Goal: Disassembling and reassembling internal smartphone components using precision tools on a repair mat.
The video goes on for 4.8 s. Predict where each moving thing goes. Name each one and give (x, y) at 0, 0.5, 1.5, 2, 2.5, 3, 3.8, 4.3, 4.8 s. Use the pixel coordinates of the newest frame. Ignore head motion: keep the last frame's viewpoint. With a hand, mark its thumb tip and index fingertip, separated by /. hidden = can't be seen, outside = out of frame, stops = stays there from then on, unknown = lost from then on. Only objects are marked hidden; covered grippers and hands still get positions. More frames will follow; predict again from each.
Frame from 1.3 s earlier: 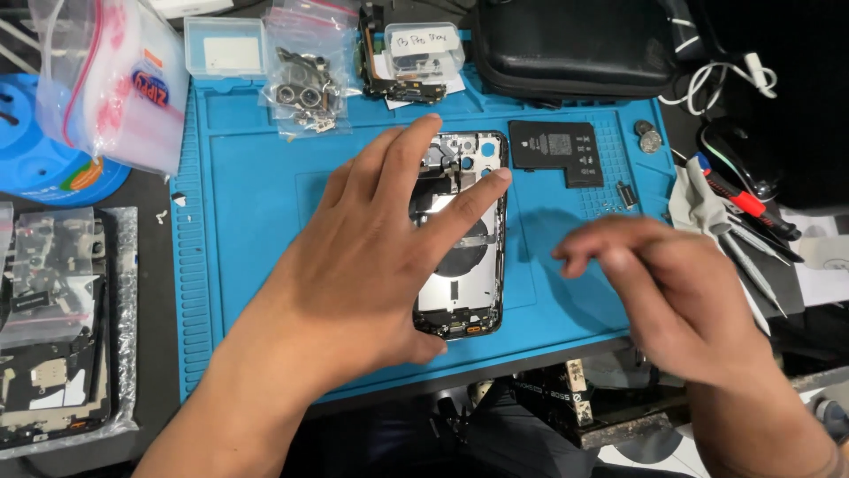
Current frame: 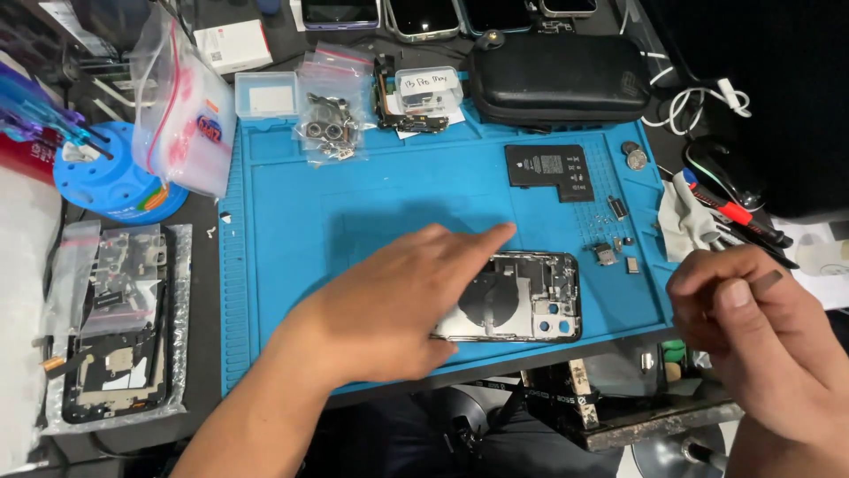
open smartphone housing: (501, 296) (492, 295) (494, 284) (479, 293) (481, 289) (479, 297) (493, 296) stops
charging port flex cable: hidden hidden (425, 277) (417, 263) (435, 267) (482, 254) (445, 227) (532, 129) (455, 164)
thin white-handled pry tool: (765, 281) (561, 331) (445, 308) (449, 314) (454, 320) (507, 328) (576, 243) (644, 108) (514, 141)
left hand: (450, 352)/(506, 230) (442, 361)/(479, 225) (414, 348)/(410, 274) (417, 350)/(410, 283) (422, 352)/(417, 279) (464, 347)/(461, 225) (432, 238)/(453, 213) (411, 203)/(389, 128) (364, 173)/(355, 150)
right hand: (722, 288)/(676, 293) (585, 328)/(564, 333) (484, 327)/(461, 318) (495, 320)/(474, 308) (450, 300)/(440, 293) (510, 306)/(483, 285) (523, 247)/(524, 203) (584, 127)/(583, 116) (503, 150)/(493, 145)

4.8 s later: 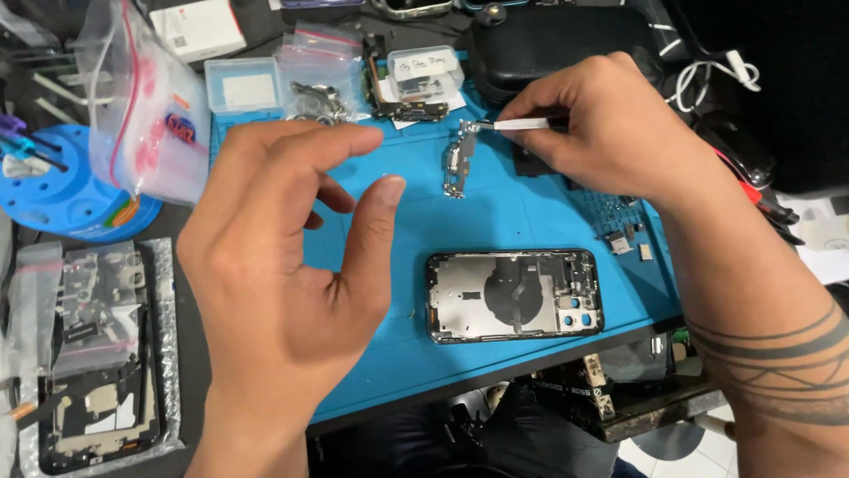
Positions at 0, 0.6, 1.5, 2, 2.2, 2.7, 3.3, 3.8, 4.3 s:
charging port flex cable: (462, 151) (462, 179) (465, 179) (479, 183) (526, 132) (526, 149) stops
thin white-handled pry tool: (525, 123) (526, 152) (547, 186) (514, 159) (594, 113) (633, 158) (762, 241) hidden hidden
left hand: (383, 174)/(371, 148) (316, 242)/(307, 217) (449, 374)/(433, 241) (444, 376)/(433, 248) (446, 375)/(434, 248) (443, 375)/(430, 240) (441, 363)/(423, 277) (445, 366)/(429, 290) (446, 369)/(410, 245)
right hand: (514, 134)/(502, 129) (523, 164)/(504, 134) (546, 205)/(526, 151) (537, 163)/(514, 154) (588, 125)/(577, 121) (612, 179)/(611, 138) (793, 262)/(792, 252) (741, 253)/(743, 239) (702, 307)/(708, 307)

